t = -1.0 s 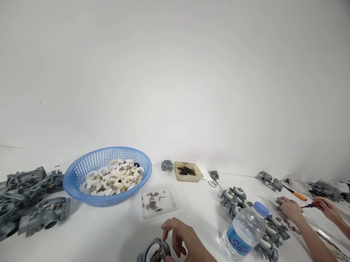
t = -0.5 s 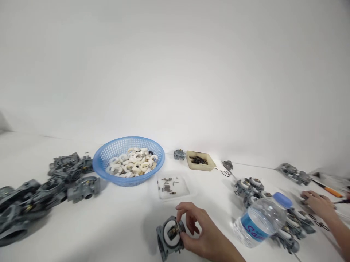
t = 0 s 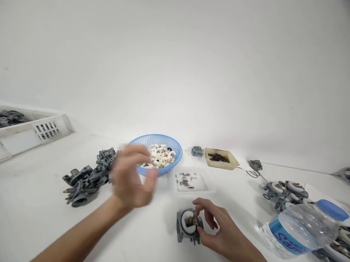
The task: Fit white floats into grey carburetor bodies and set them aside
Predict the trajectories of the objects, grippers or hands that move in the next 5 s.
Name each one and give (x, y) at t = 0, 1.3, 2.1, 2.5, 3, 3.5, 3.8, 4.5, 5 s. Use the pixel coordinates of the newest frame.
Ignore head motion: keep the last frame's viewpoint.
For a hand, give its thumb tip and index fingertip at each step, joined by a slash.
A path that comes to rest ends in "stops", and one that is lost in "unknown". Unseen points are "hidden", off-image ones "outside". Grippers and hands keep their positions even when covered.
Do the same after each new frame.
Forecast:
grey carburetor body with white float: (189, 225) (177, 205) (185, 220) (186, 219) (185, 221) (185, 223) (185, 224) (185, 217) (186, 219)
left hand: (177, 179)/(173, 168) (178, 218)/(179, 198) (188, 239)/(188, 208) (187, 237)/(189, 209) (128, 216)/(145, 218) outside outside (183, 232)/(187, 212) (185, 230)/(191, 211)
right hand: (205, 228)/(193, 203) (193, 228)/(188, 197) (195, 221)/(191, 201) (199, 221)/(192, 198) (197, 221)/(191, 203) (193, 222)/(191, 203) (194, 223)/(192, 202) (198, 225)/(191, 200) (199, 226)/(190, 202)

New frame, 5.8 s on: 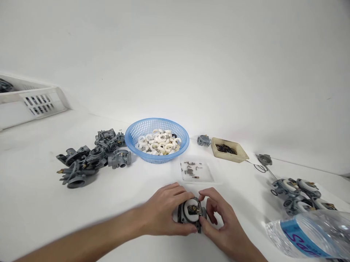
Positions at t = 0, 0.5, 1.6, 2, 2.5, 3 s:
right hand: (204, 215)/(199, 193) (206, 219)/(198, 196) (205, 214)/(199, 194) (205, 216)/(199, 193) (206, 216)/(199, 195) (207, 223)/(198, 200)

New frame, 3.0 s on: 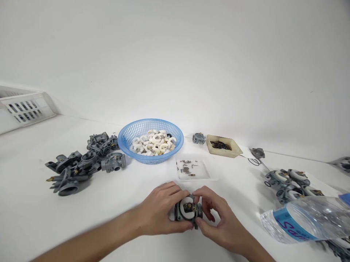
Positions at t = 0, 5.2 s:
right hand: (203, 220)/(193, 198) (214, 189)/(212, 185)

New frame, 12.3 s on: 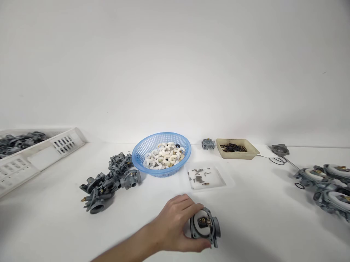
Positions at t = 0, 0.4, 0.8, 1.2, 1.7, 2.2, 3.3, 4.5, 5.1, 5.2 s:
left hand: (210, 246)/(208, 209) (207, 240)/(206, 209) (208, 241)/(207, 209) (208, 240)/(206, 212) (207, 244)/(207, 212) (209, 247)/(208, 215) (208, 245)/(208, 214) stops

